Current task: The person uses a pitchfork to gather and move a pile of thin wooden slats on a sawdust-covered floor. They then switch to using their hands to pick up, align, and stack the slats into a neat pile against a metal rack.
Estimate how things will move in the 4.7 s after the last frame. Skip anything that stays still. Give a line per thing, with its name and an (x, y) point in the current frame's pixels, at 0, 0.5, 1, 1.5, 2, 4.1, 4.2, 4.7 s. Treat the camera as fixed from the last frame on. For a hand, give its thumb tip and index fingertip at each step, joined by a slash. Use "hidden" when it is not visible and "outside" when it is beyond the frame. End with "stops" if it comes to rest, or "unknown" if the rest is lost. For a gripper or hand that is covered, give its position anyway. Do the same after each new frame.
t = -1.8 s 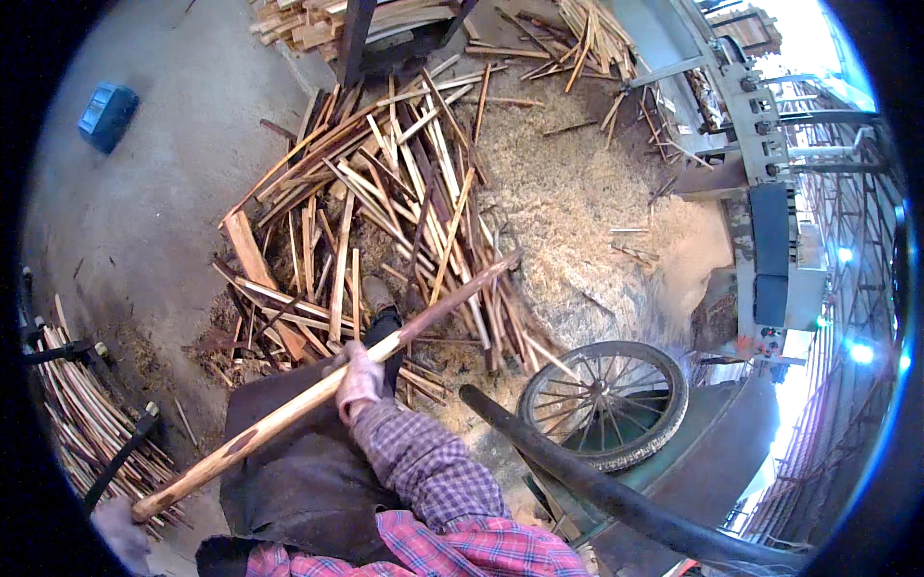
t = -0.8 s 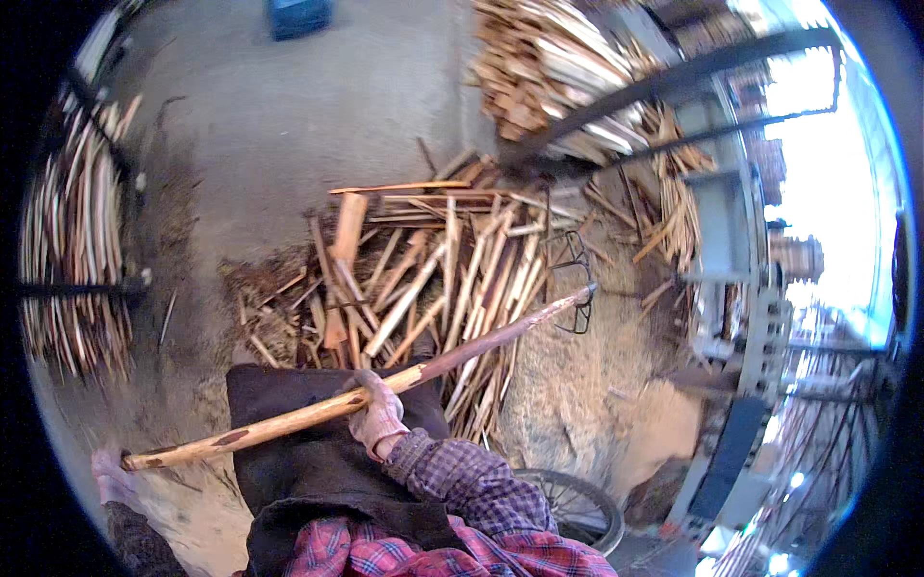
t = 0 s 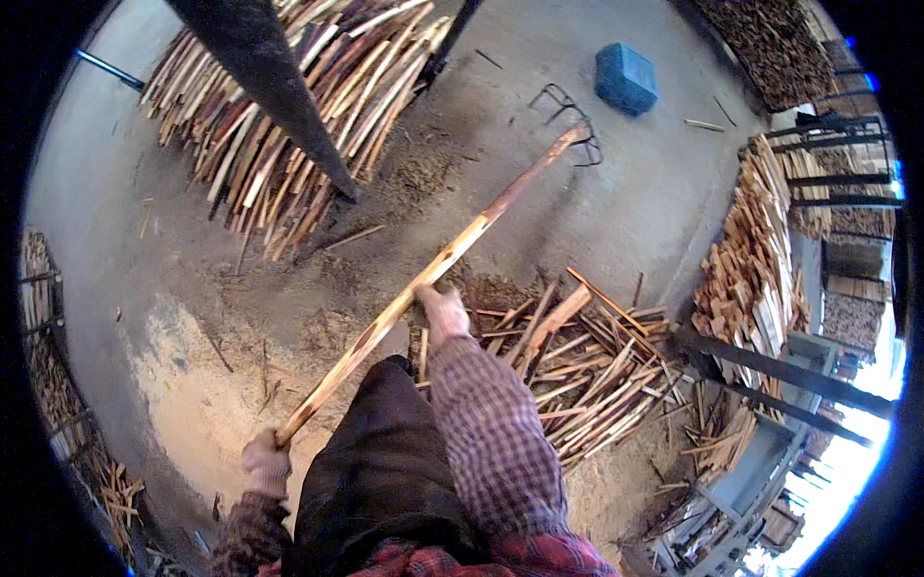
wooden-handled pitchfork: (455, 248) (466, 183) (447, 179) stops
left hand: (288, 440)/(280, 435) (296, 342)/(279, 332) (302, 374)/(288, 358) (298, 417)/(278, 389) (265, 342)/(259, 324) (443, 369)/(442, 368) (444, 369)/(442, 370) (414, 372)/(420, 363)
right hand: (425, 293)/(441, 292) (541, 466)/(543, 467) (384, 492)/(378, 494) (340, 514)/(331, 506) (359, 488)/(356, 484) (410, 435)/(440, 453) (413, 434)/(441, 452) (405, 430)/(432, 446)

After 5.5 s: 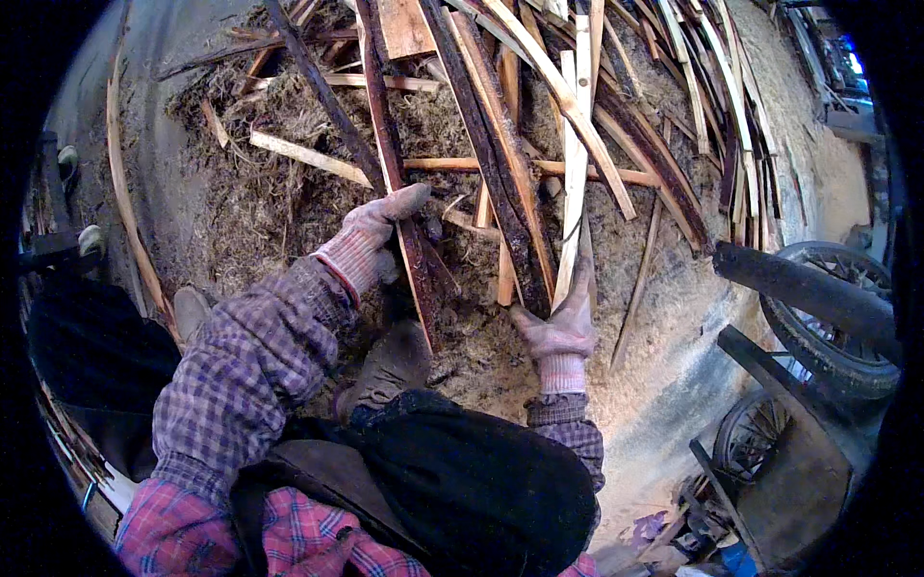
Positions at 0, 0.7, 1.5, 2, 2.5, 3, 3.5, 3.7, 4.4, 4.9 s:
large bundle of wooden slats: (381, 159) (372, 147) (225, 113) (227, 106) (285, 130) (280, 98) (297, 139) (289, 137) (302, 151) (315, 130)
handful of dark and pale slats: (520, 173) (525, 205) (607, 303) (757, 466) (744, 289) (275, 73) hidden hidden hidden hidden
handful of bark-edged slats: hidden hidden hidden hidden hidden (650, 140) (650, 140) (629, 142) (613, 161) (657, 221)
left hand: (418, 188)/(429, 204) (402, 186)/(411, 177) (235, 114)/(267, 103) (259, 119)/(285, 106) (325, 163)/(341, 156) (277, 144)/(315, 132) (278, 155)/(297, 151) (266, 159)/(283, 154) (275, 153)/(291, 144) (278, 145)/(296, 130)
right hand: (517, 313)/(590, 260) (472, 349)/(547, 316) (535, 447)/(584, 404) (607, 451)/(639, 418) (550, 354)/(642, 331) (301, 217)/(363, 145) (592, 202)/(656, 158) (646, 203)/(699, 161) (646, 280)/(675, 268) (601, 324)/(635, 319)

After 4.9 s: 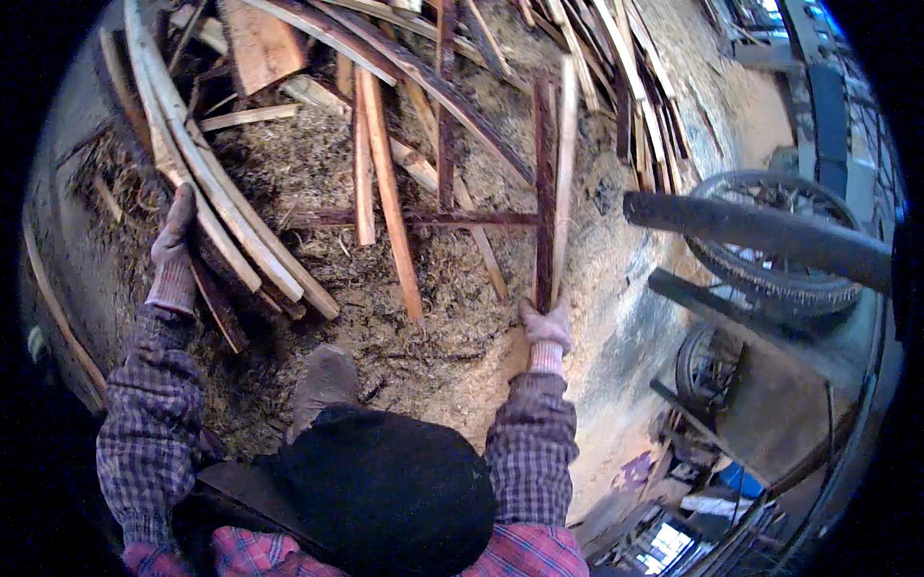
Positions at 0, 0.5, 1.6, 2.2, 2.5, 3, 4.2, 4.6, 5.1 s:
large bundle of wooden slats: (195, 180) (193, 194) (182, 199) (191, 177) (198, 167) (195, 185) (204, 197) (207, 193) (206, 204)
handful of bark-edged slats: (553, 188) (561, 260) (302, 54) hidden hidden hidden hidden hidden hidden
handful of brown and tan slats: hidden hidden hidden hidden outside outside (622, 80) (623, 172) (536, 0)
left hand: (164, 207)/(178, 186) (180, 205)/(202, 192) (202, 231)/(218, 212) (230, 219)/(205, 222) (241, 231)/(211, 240) (236, 246)/(206, 234) (212, 225)/(200, 218) (208, 213)/(209, 210) (203, 245)/(199, 238)
right hand: (517, 301)/(552, 287) (520, 356)/(549, 351) (335, 250)/(395, 171) (269, 29)/outside outside unknown

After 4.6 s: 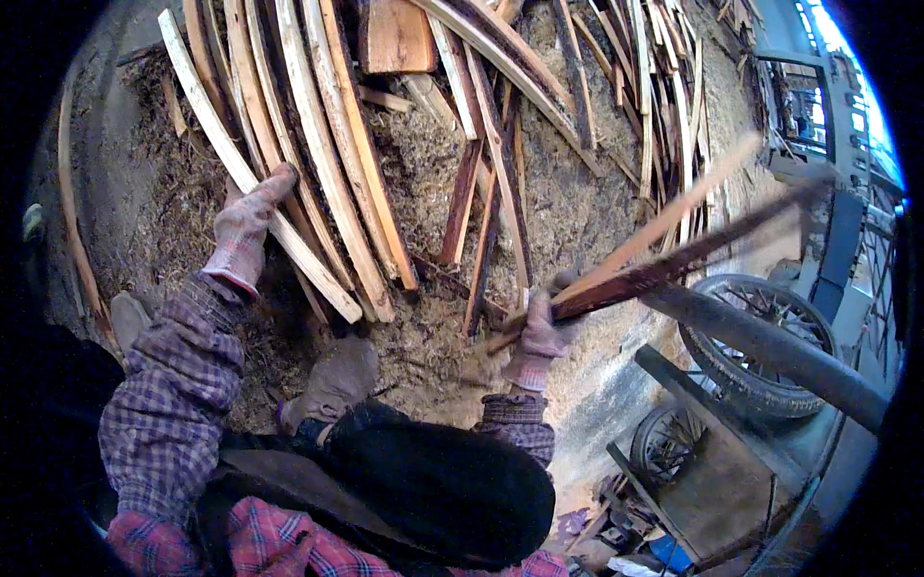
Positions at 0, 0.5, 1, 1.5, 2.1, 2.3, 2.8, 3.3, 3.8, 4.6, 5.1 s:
large bundle of wooden slats: (289, 151) (274, 158) (275, 143) (278, 115) (272, 105) (283, 99) (283, 122) (278, 119) (286, 159) (290, 156) (288, 151)
handful of brown and tan slats: (657, 263) (635, 91) (547, 68) (522, 90) (510, 150) (516, 151) (508, 179) (309, 79) hidden hidden hidden
handful of reddish-brown slats: hidden hidden hidden hidden (510, 14) (510, 14) (510, 14) (510, 14) (483, 83) (491, 209) (517, 212)
left hand: (287, 172)/(282, 168) (260, 199)/(254, 189) (270, 202)/(260, 185) (281, 179)/(279, 167) (274, 186)/(263, 166) (280, 182)/(274, 166) (258, 181)/(269, 174) (238, 144)/(264, 136) (259, 160)/(269, 148) (272, 151)/(273, 141) (233, 159)/(253, 139)
right hand: (554, 289)/(590, 281) (580, 151)/(611, 114) (543, 162)/(587, 132) (513, 210)/(560, 181) (444, 277)/(514, 257) (455, 276)/(520, 259) (432, 367)/(444, 307) (296, 249)/(380, 181) (459, 167)/(535, 130) (465, 350)/(511, 304) (433, 309)/(506, 237)

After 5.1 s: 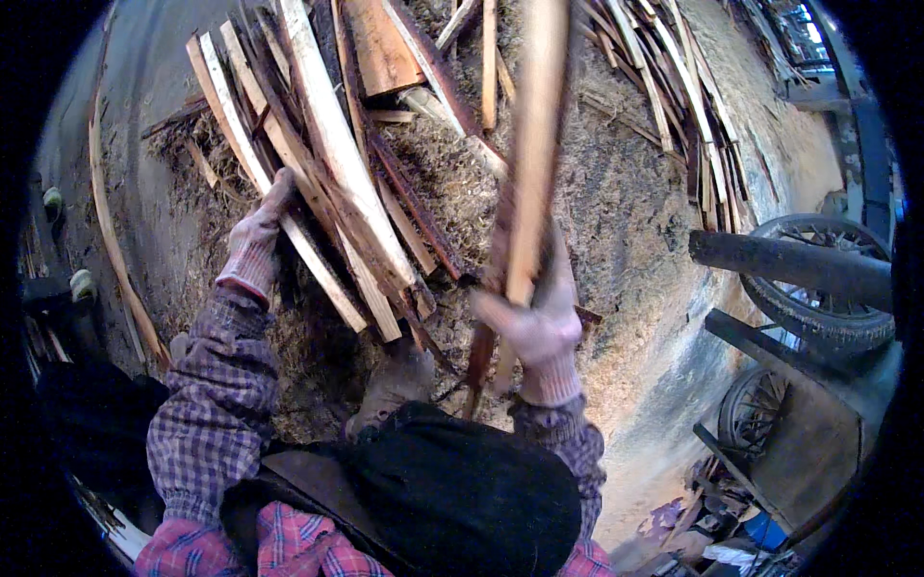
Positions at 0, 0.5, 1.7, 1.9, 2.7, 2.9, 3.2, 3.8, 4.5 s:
large bundle of wooden slats: (321, 180) (315, 177) (332, 180) (327, 174) (334, 173) (340, 171) (337, 156) (328, 167) (334, 148)
handful of reddish-brown slats: (527, 173) (323, 149) hidden hidden hidden hidden hidden hidden hidden
handful of thin slats: hidden hidden (604, 316) (582, 305) (508, 23) (441, 25) (433, 19) (323, 101) hidden
left hand: (271, 194)/(287, 175) (282, 177)/(300, 176) (256, 187)/(274, 173) (246, 183)/(265, 170) (268, 182)/(288, 174) (281, 198)/(303, 191) (294, 200)/(304, 195) (277, 195)/(294, 182) (290, 202)/(292, 189)
right hand: (474, 290)/(535, 211) (359, 256)/(416, 169) (672, 402)/(678, 385) (654, 410)/(663, 394) (469, 120)/(524, 88) (433, 124)/(499, 69) (441, 117)/(507, 76) (375, 242)/(411, 152) (476, 189)/(518, 142)

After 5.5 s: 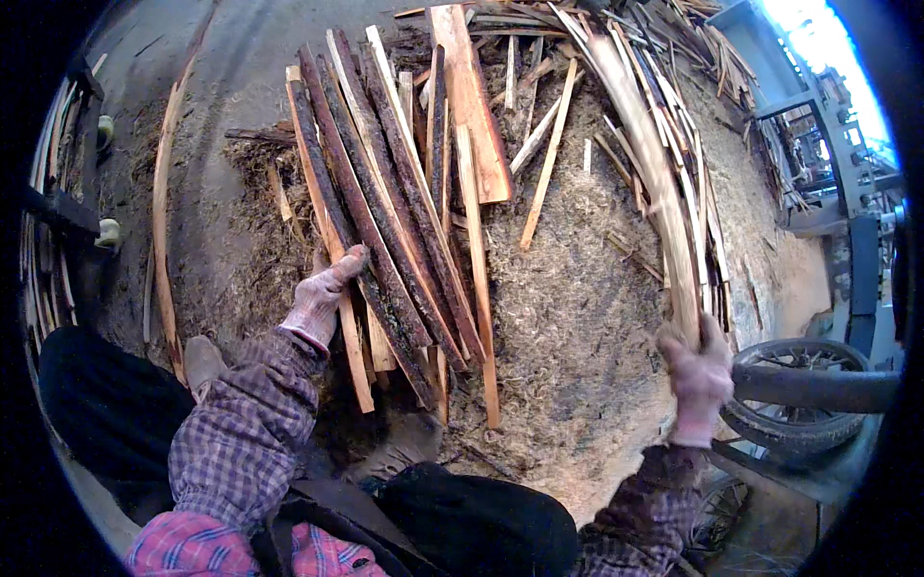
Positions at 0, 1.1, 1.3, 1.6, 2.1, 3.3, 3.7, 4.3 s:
large bundle of wooden slats: (390, 224) (363, 212) (365, 208) (363, 209) (363, 228) (371, 240) (367, 234) (359, 230)
handful of pale slats: (657, 188) (548, 175) (570, 234) (511, 196) (384, 204) hidden hidden hidden
thin orange-brown slat: (479, 281) (479, 281) (479, 281) (479, 281) (479, 281) (545, 327) (548, 160) (381, 181)
left hand: (349, 258)/(359, 249) (343, 278)/(317, 263) (339, 266)/(341, 259) (333, 259)/(338, 255) (336, 263)/(346, 257) (307, 283)/(321, 262) (306, 274)/(318, 260) (335, 262)/(357, 251)
right hand: (671, 339)/(702, 315) (538, 236)/(571, 215) (527, 312)/(558, 288) (460, 308)/(488, 264) (428, 309)/(460, 263) (565, 463)/(578, 448) (558, 261)/(573, 243) (424, 247)/(442, 203)

